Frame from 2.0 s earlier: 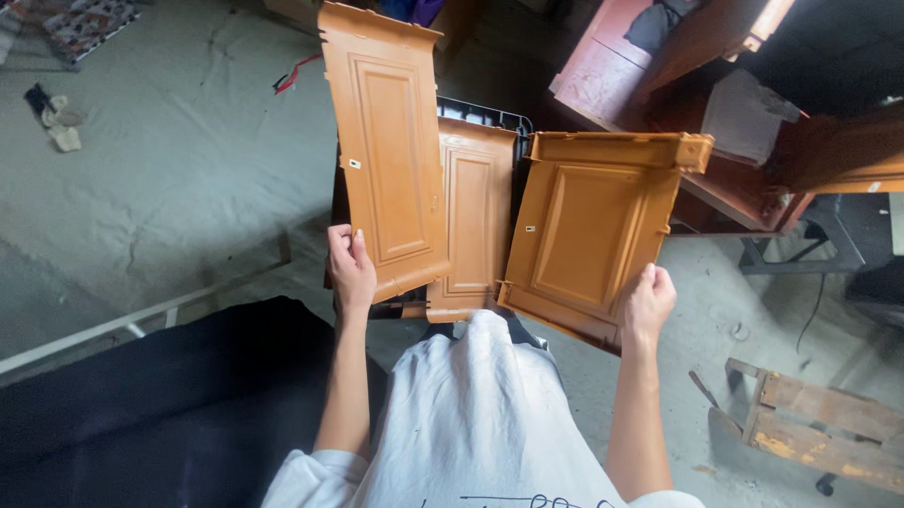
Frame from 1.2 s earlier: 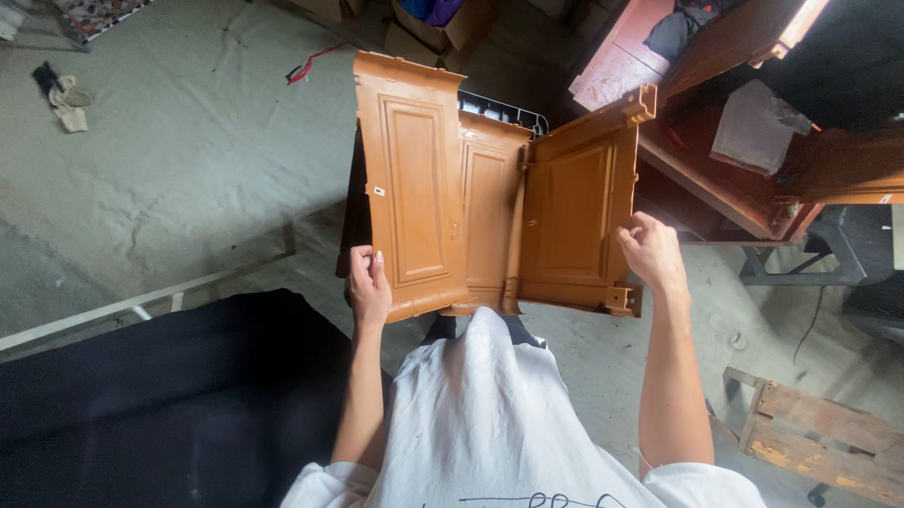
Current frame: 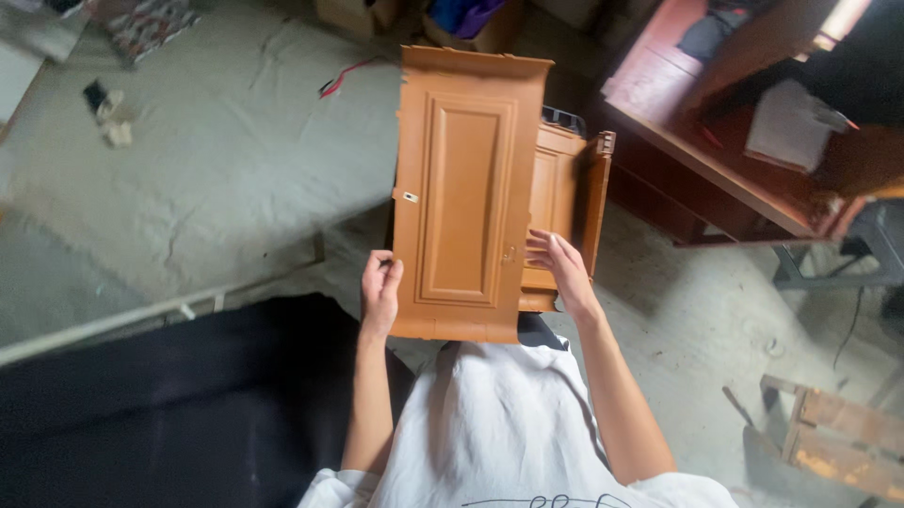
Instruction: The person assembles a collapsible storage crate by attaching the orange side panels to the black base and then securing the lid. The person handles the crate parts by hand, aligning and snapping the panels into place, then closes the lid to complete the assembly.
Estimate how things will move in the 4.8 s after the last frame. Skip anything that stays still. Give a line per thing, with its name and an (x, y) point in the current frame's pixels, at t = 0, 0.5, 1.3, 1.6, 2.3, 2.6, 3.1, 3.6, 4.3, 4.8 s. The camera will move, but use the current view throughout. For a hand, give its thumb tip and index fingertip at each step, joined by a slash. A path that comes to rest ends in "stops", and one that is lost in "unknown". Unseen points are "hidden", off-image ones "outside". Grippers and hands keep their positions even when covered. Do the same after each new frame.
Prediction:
long orange panel with curved ends: (465, 198) (676, 283) outside outside outside outside outside outside outside outside
left hand: (398, 263)/(397, 261) (537, 286)/(539, 277) (817, 421)/(825, 374) (822, 356)/(813, 347) (828, 168)/(839, 177) (844, 141)/(858, 130) (858, 129)/(854, 113) (885, 114)/(865, 98) (884, 110)/(860, 98) (882, 112)/(856, 100)
right hand: (550, 239)/(533, 233) (690, 348)/(681, 338) outside outside outside outside outside outside outside outside

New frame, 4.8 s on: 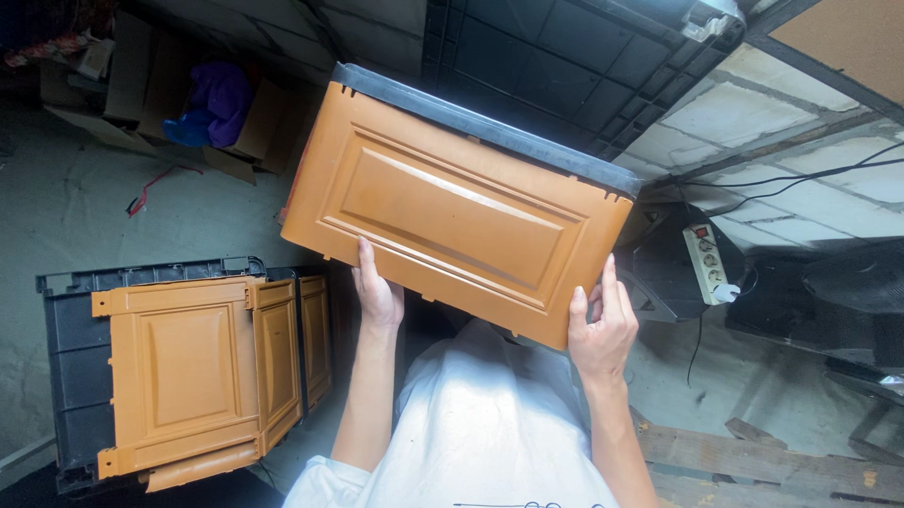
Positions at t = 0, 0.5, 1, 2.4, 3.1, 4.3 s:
long orange panel with curved ends: (452, 216) (455, 218) (455, 209) (424, 184) (422, 186) (431, 189)
black crate base with two orange sides: (487, 130) (487, 130) (487, 130) (541, 144) (549, 147) (539, 143)
left hand: (359, 243)/(366, 219) (365, 248)/(371, 224) (366, 234)/(376, 214) (320, 222)/(345, 219) (314, 228)/(334, 220) (311, 225)/(334, 220)
right hand: (579, 289)/(611, 254) (577, 284)/(615, 248) (571, 282)/(612, 247) (390, 106)/(396, 64) (405, 101)/(405, 76) (399, 104)/(407, 77)

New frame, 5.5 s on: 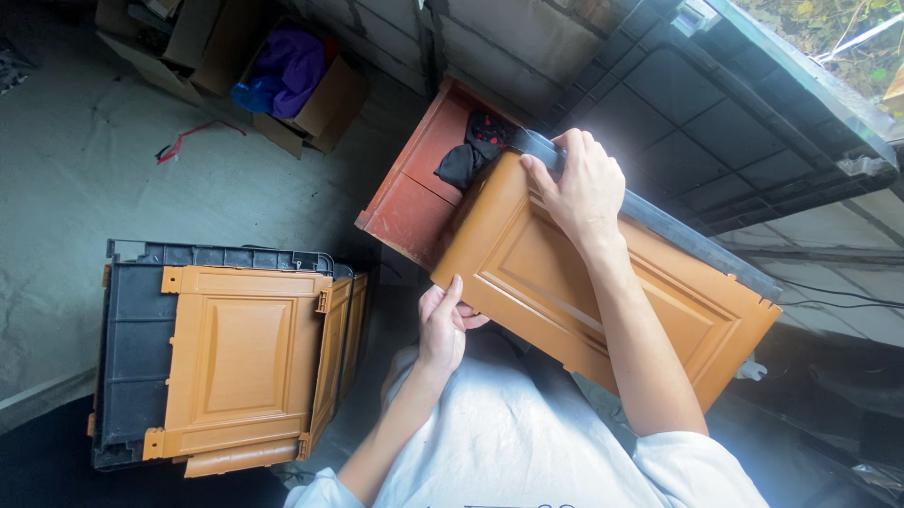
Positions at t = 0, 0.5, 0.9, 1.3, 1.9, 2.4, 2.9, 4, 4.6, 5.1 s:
long orange panel with curved ends: (600, 282) (599, 280) (604, 289) (608, 303) (616, 297) (587, 299) (574, 280) (547, 287) stops
black crate base with two orange sides: (650, 219) (650, 217) (662, 227) (662, 227) (662, 227) (662, 227) (662, 227) (644, 250) (639, 250) (628, 254)
left hand: (452, 279)/(472, 275) (454, 277)/(472, 272) (457, 278)/(476, 276) (456, 284)/(478, 278) (599, 376)/(603, 367) (612, 389)/(609, 367) (575, 373)/(564, 342) (525, 371)/(522, 349) stops
right hand: (524, 160)/(558, 146) (535, 168)/(553, 146) (593, 238)/(605, 199) (738, 327)/(799, 307) (770, 335)/(796, 310) (727, 372)/(724, 342) (682, 381)/(681, 365) (685, 345)/(702, 317) (674, 347)/(691, 328) (668, 350)/(687, 330)

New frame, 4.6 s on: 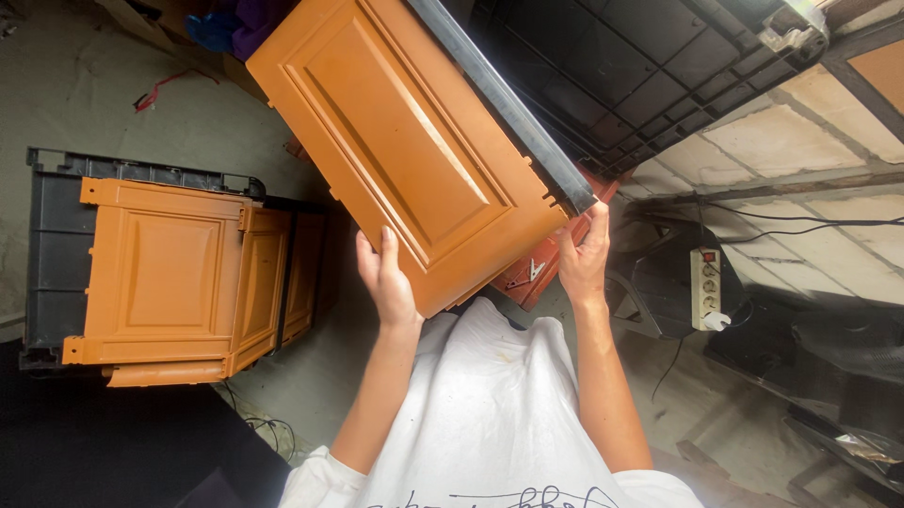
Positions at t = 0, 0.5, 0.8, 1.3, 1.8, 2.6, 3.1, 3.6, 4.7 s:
long orange panel with curved ends: (398, 138) (401, 144) (396, 141) (377, 148) (335, 152) (336, 165) (395, 149) (362, 143) (202, 252)
black crate base with two orange sides: (508, 106) (498, 112) (508, 107) (514, 124) (513, 124) (455, 121) (484, 104) (487, 119) (480, 142)
left hand: (383, 229)/(385, 214) (391, 234)/(390, 221) (381, 232)/(381, 217) (347, 241)/(353, 225) (324, 251)/(324, 231) (325, 251)/(321, 233) (379, 237)/(377, 221) (360, 246)/(351, 229) (236, 319)/(225, 310)
right hand: (554, 221)/(574, 201) (548, 224)/(570, 204) (558, 216)/(578, 195) (576, 208)/(595, 184) (581, 219)/(598, 200) (519, 199)/(532, 151) (540, 163)/(532, 147) (554, 167)/(543, 149) (591, 180)/(594, 200)

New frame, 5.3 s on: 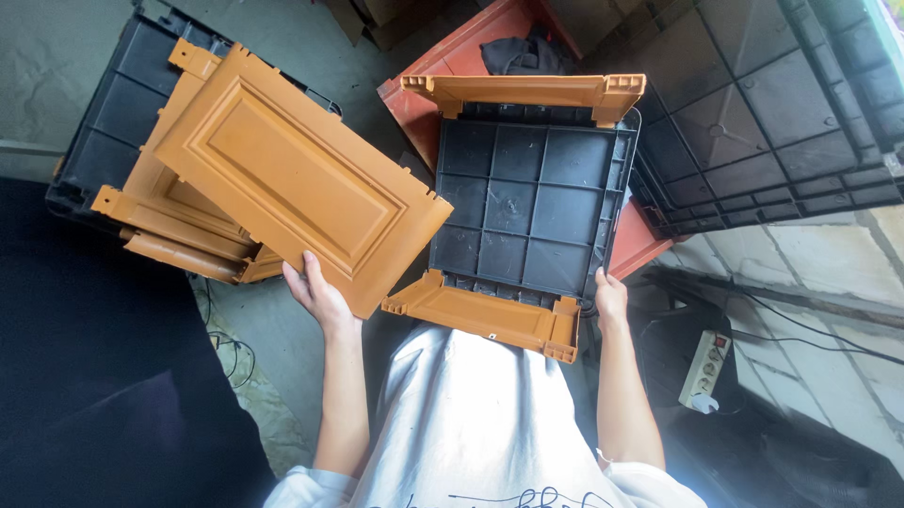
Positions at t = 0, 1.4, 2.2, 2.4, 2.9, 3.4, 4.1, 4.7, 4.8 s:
long orange panel with curved ends: (299, 181) (301, 160) (290, 149) (328, 163) (407, 178) (520, 198) (583, 192) stops
black crate base with two orange sides: (525, 205) (495, 178) (498, 168) (511, 178) (548, 212) (624, 250) (497, 361) stops
left hand: (305, 255)/(296, 240) (278, 214)/(281, 204) (259, 224)/(261, 201) (293, 233)/(303, 213) (366, 248)/(370, 222) (438, 261)/(442, 238) (493, 251)/(496, 229) (478, 238)/(486, 249) (461, 218)/(465, 231)
right hand: (599, 264)/(597, 268) (471, 305)/(469, 294) (526, 327)/(529, 325) (538, 335)/(542, 331) (587, 366)/(590, 360) (609, 381)/(610, 376) (643, 395)/(662, 352) (620, 326)/(621, 318) (615, 327)/(619, 320)

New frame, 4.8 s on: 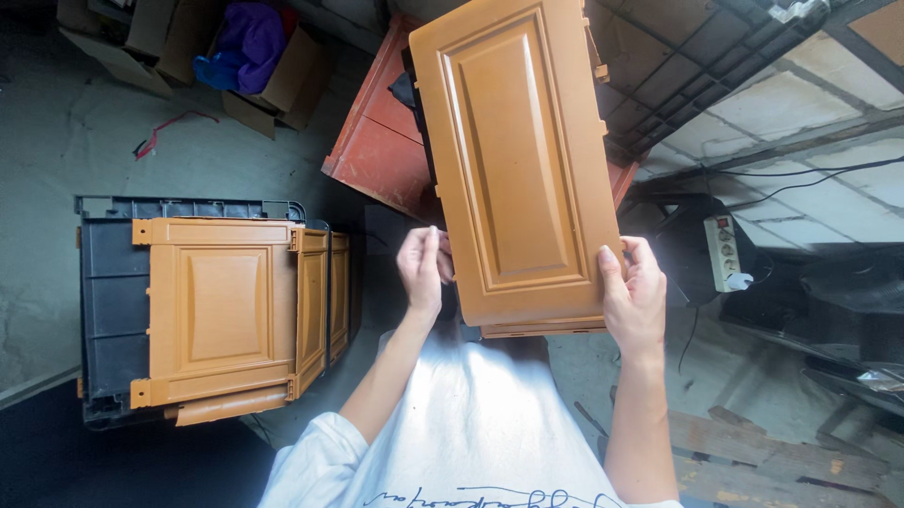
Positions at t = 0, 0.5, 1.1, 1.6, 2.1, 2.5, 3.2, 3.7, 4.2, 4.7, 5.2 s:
long orange panel with curved ends: (514, 158) (545, 158) (581, 125) (723, 136) (707, 142) (650, 167) (580, 226) (562, 223) (565, 201) (550, 158) (505, 152)
black crate base with two orange sides: (523, 327) (455, 190) (453, 188) (479, 192) (382, 194) (356, 218) (358, 230) (349, 231) (358, 241) (381, 228) (387, 224)
left hand: (434, 229)/(443, 237) (443, 221)/(439, 195) (452, 227)/(440, 198) (447, 242)/(421, 203) (375, 263)/(330, 233) (354, 279)/(308, 255) (335, 298)/(311, 268) (315, 300)/(303, 275) (314, 312)/(303, 281) (340, 298)/(333, 268) (366, 304)/(349, 277)
right hand: (603, 247)/(603, 240) (627, 260)/(633, 250) (643, 260)/(649, 251) (699, 273)/(699, 272) (698, 265)/(690, 264) (658, 266)/(644, 267) (606, 291)/(586, 287) (601, 272)/(585, 279) (622, 258)/(618, 266) (645, 210)/(647, 216) (581, 179)/(590, 167)

